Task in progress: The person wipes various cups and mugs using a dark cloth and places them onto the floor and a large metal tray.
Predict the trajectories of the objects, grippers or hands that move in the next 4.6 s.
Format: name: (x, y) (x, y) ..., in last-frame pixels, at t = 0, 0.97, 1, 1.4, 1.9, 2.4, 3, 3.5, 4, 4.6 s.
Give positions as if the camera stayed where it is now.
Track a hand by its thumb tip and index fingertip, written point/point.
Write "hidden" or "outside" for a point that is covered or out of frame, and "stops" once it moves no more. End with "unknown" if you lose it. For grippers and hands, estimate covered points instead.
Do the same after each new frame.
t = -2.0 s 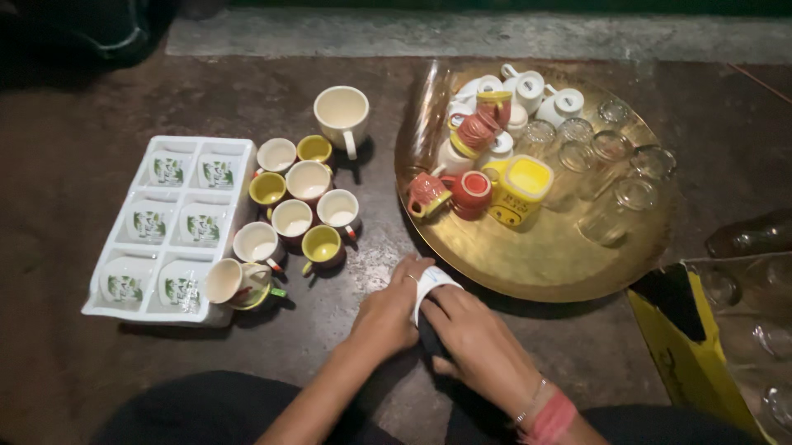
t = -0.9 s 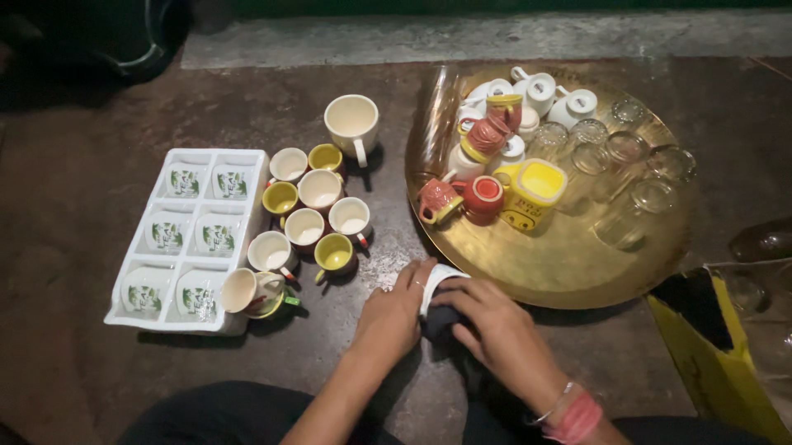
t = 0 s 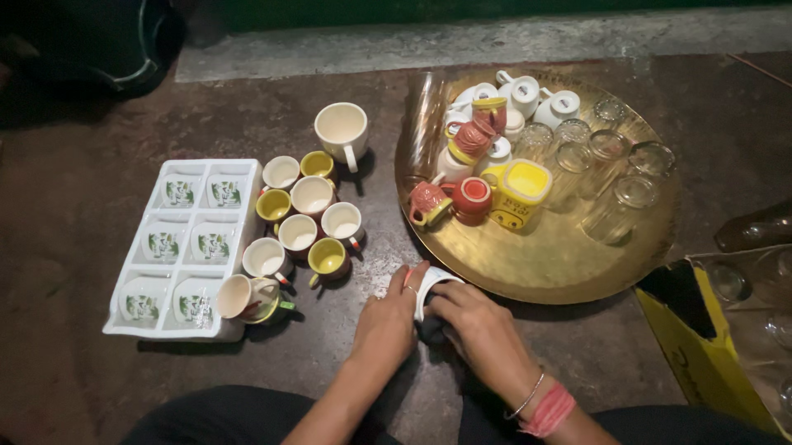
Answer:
white and orange mug: (424, 294) (426, 292) (425, 292) (421, 290) (430, 294) (425, 295) (411, 288) (421, 283) (403, 292) (421, 292)
dark cloth: (433, 324) (447, 324) (446, 324) (437, 310) (448, 336) (451, 331) (505, 270) (504, 253) (497, 259) (417, 331)
left hand: (410, 317)/(420, 263) (411, 316)/(426, 260) (410, 316)/(426, 260) (403, 308)/(420, 264) (407, 306)/(424, 266) (405, 299)/(418, 263) (381, 296)/(393, 268) (391, 298)/(396, 251) (438, 311)/(418, 296) (392, 280)/(412, 283)
right hand: (447, 333)/(434, 309) (441, 309)/(441, 287) (440, 309)/(440, 286) (449, 325)/(429, 308) (440, 317)/(437, 301) (446, 307)/(437, 294) (540, 251)/(516, 240) (542, 237)/(525, 221) (510, 274)/(517, 234) (406, 357)/(410, 290)

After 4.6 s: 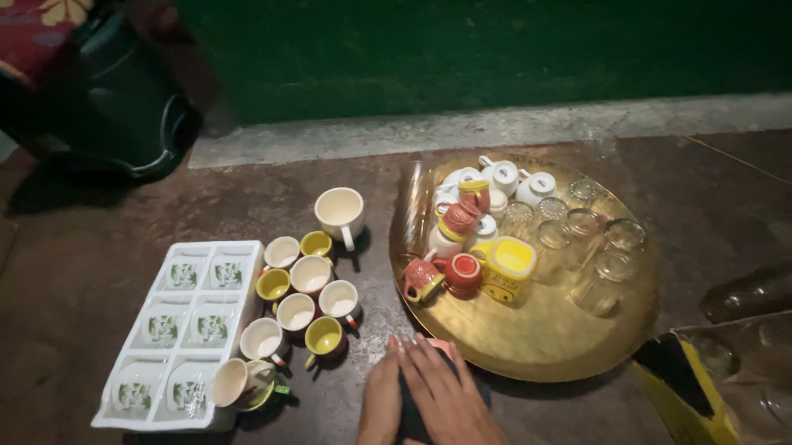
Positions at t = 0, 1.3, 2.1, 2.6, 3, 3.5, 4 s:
white and orange mug: (421, 358) (417, 403) (399, 380) (404, 392) (441, 406) (443, 412) (424, 423)
dark cloth: (417, 402) (437, 374) (417, 378) (418, 379) (465, 357) (498, 431) (432, 385)
left hand: (391, 346)/(412, 348) (416, 347)/(431, 368) (379, 323)/(415, 354) (382, 331)/(409, 367) (444, 362)/(431, 392) (432, 348)/(434, 392) (398, 337)/(429, 364)
right hand: (407, 430)/(410, 358) (417, 394)/(431, 331) (430, 420)/(416, 373) (418, 418)/(400, 365) (445, 360)/(438, 339) (456, 356)/(439, 366) (415, 405)/(418, 345)

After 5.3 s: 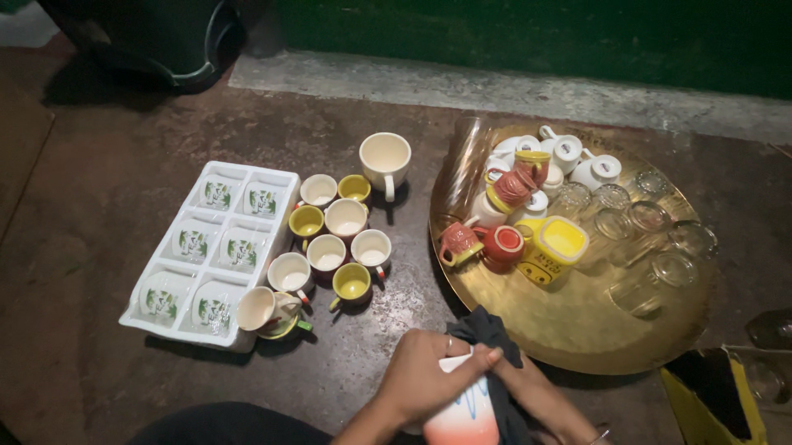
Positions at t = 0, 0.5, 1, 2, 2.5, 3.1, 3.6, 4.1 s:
white and orange mug: (460, 405) (469, 350) (489, 351) (442, 369) (438, 384) (461, 384) (446, 354) (440, 372)
dark cloth: (493, 352) (468, 427) (548, 313) (503, 359) (483, 367) (505, 387) (510, 324) (484, 351)
left hand: (491, 356)/(479, 363) (439, 283)/(451, 318) (484, 313)/(475, 342) (440, 286)/(429, 334) (455, 306)/(440, 344) (441, 296)/(439, 355) (405, 267)/(408, 322) (425, 288)/(413, 336)
right hand: (491, 349)/(480, 335) (475, 339)/(451, 335) (535, 317)/(509, 314) (502, 363)/(488, 329) (463, 382)/(469, 343) (494, 339)/(466, 339) (507, 331)/(519, 298) (485, 363)/(468, 312)

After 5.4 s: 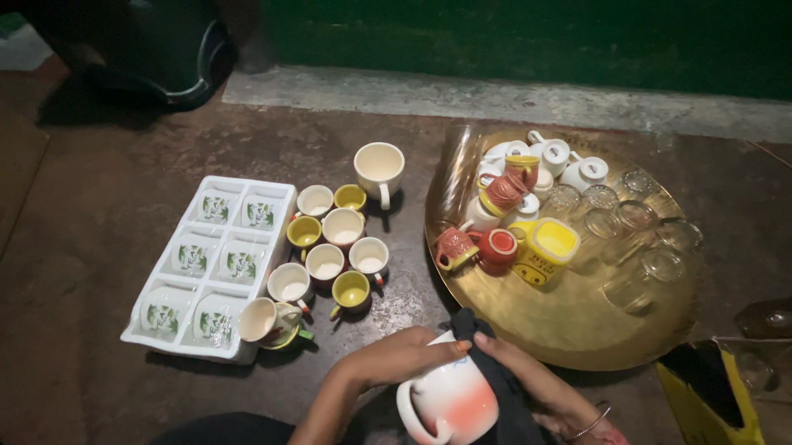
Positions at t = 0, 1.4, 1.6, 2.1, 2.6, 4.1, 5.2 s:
white and orange mug: (452, 393) (427, 316) (435, 322) (438, 329) (435, 322) (435, 323) (441, 310)
dark cloth: (497, 383) (493, 334) (502, 331) (495, 335) (490, 352) (499, 341) (461, 355)
left hand: (462, 348)/(444, 379) (413, 279)/(424, 295) (426, 286)/(435, 304) (432, 295)/(441, 314) (426, 291)/(434, 306) (425, 290)/(433, 306) (418, 291)/(441, 296)
right hand: (482, 339)/(460, 343) (485, 360)/(480, 323) (491, 355)/(488, 322) (470, 363)/(488, 333) (479, 324)/(487, 314) (491, 338)/(492, 315) (452, 377)/(448, 340)

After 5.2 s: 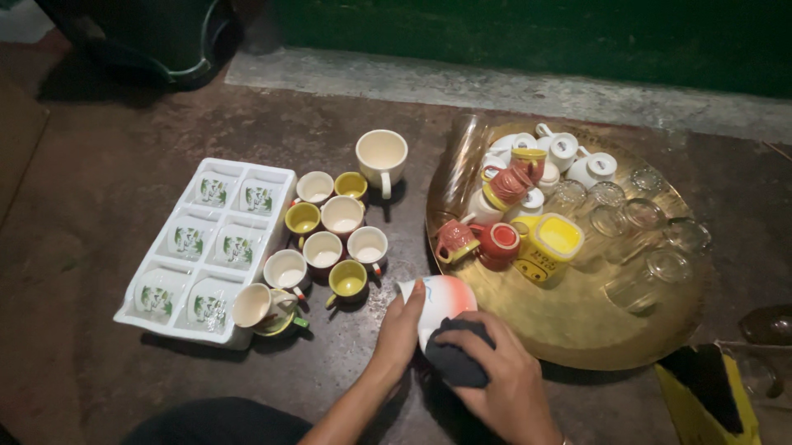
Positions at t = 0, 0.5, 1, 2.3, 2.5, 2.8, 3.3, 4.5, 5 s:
white and orange mug: (439, 307) (430, 288) (426, 284) (438, 337) (444, 341) (448, 343) (443, 344) (444, 354) (452, 365)
dark cloth: (458, 354) (469, 357) (464, 375) (495, 350) (494, 353) (493, 356) (499, 331) (484, 351) (494, 405)
left hand: (417, 286)/(440, 293) (423, 287)/(435, 276) (442, 287)/(429, 277) (435, 361)/(442, 362) (437, 368)/(444, 366) (461, 393)/(462, 361) (436, 390)/(432, 311) (447, 388)/(464, 326) (457, 410)/(469, 333)
right hand: (448, 376)/(445, 338) (479, 313)/(477, 302) (472, 325)/(454, 320) (498, 305)/(494, 299) (490, 310)/(488, 303) (487, 316)/(485, 309) (490, 314)/(513, 284) (468, 342)/(494, 303) (484, 358)/(512, 359)

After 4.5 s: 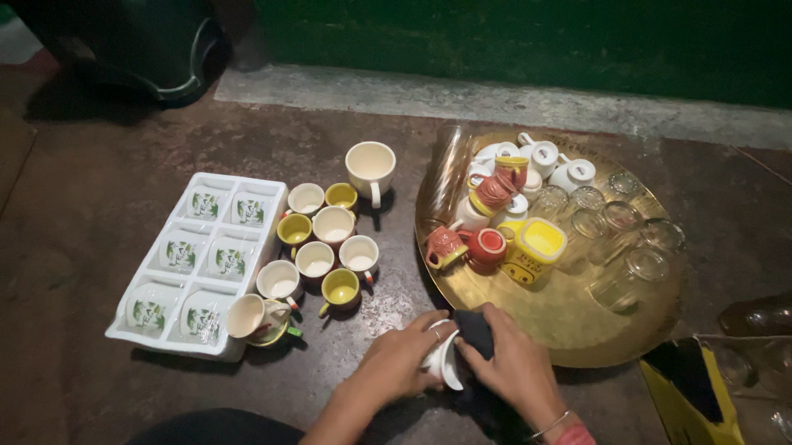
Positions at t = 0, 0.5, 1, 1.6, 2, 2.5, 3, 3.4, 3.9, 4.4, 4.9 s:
white and orange mug: (437, 354) (445, 363) (435, 351) (429, 342) (425, 343) (421, 354) (434, 347) (430, 337) (419, 335) (424, 348) (429, 361)
dark cloth: (475, 349) (487, 402) (493, 395) (497, 370) (509, 329) (444, 346) (465, 341) (470, 364) (476, 356) (432, 360) (448, 376)
left hand: (441, 387)/(455, 325) (451, 406)/(460, 331) (447, 391)/(423, 319) (442, 380)/(410, 312) (439, 383)/(414, 312) (436, 390)/(412, 319) (453, 390)/(428, 315) (444, 378)/(416, 310) (439, 375)/(411, 312) (422, 377)/(411, 320) (424, 385)/(441, 324)
right hand: (459, 341)/(483, 302) (476, 356)/(503, 357) (479, 340)/(518, 320) (529, 325)/(500, 319) (516, 332)/(532, 298) (441, 379)/(440, 311) (455, 355)/(482, 318) (459, 365)/(493, 348) (480, 365)/(493, 322) (445, 395)/(436, 336) (470, 401)/(443, 363)

